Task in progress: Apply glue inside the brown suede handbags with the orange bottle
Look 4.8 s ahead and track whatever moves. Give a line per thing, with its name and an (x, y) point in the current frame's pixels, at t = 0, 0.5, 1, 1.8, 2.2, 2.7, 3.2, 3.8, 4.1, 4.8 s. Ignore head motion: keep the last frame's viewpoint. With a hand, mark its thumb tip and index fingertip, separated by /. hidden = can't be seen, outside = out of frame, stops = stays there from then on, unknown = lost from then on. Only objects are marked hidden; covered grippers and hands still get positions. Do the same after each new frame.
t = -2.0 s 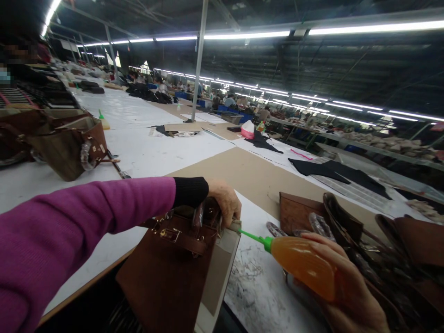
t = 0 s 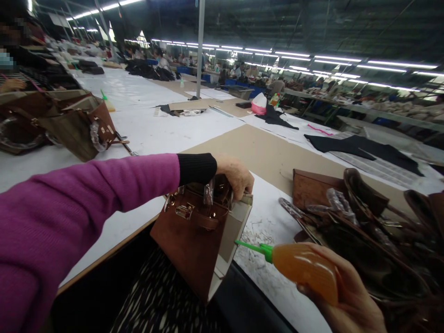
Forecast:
orange glue bottle with green nozzle: (304, 267) (293, 282) (288, 283) (279, 232) (271, 230) (267, 237) (264, 241) (264, 248) (262, 248) (260, 262)
brown suede handbag with gold clasp: (203, 236) (204, 233) (206, 226) (209, 187) (207, 186) (201, 192) (194, 197) (191, 202) stops
left hand: (234, 198)/(236, 201) (235, 197)/(237, 199) (236, 190)/(238, 195) (238, 181)/(241, 182) (235, 186)/(236, 190) (225, 197)/(230, 199) (221, 204)/(223, 204) (217, 206)/(223, 206) stops
right hand: (301, 279)/(312, 253) (290, 294)/(301, 265) (288, 292)/(293, 262) (278, 234)/(290, 221) (267, 231)/(279, 220) (265, 237)/(275, 225) (264, 241)/(273, 230) (266, 245)/(271, 236) (264, 245)/(269, 237) (262, 256)/(263, 244)

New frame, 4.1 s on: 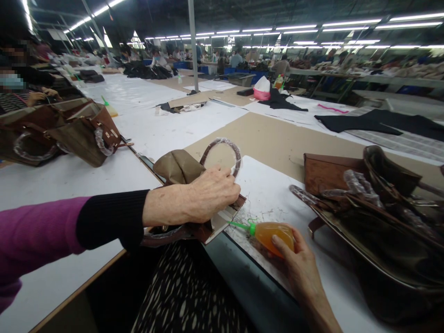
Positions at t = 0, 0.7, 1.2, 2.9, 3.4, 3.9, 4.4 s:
orange glue bottle with green nozzle: (273, 238) (272, 251) (271, 259) (275, 269) (273, 242) (260, 244) (276, 241)
brown suede handbag with gold clasp: (194, 197) (193, 198) (191, 200) (192, 200) (197, 194) (200, 190) (196, 192)
left hand: (223, 198)/(228, 199) (219, 198)/(226, 199) (219, 199)/(225, 198) (220, 195)/(224, 196) (225, 191)/(226, 187) (225, 185)/(226, 181) (221, 188)/(222, 183)
right hand: (275, 235)/(281, 225) (274, 246)/(275, 233) (271, 255)/(272, 240) (276, 263)/(284, 252) (266, 245)/(278, 230) (270, 257)/(259, 236) (270, 243)/(285, 229)

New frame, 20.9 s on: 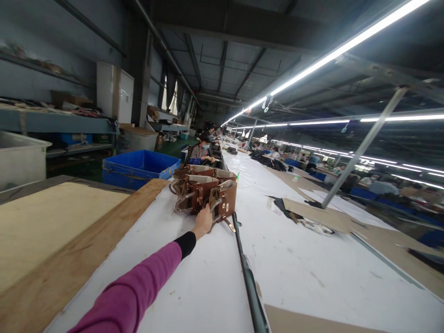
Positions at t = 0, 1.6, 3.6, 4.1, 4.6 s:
brown suede handbag with gold clasp: (221, 201) outside outside outside hidden

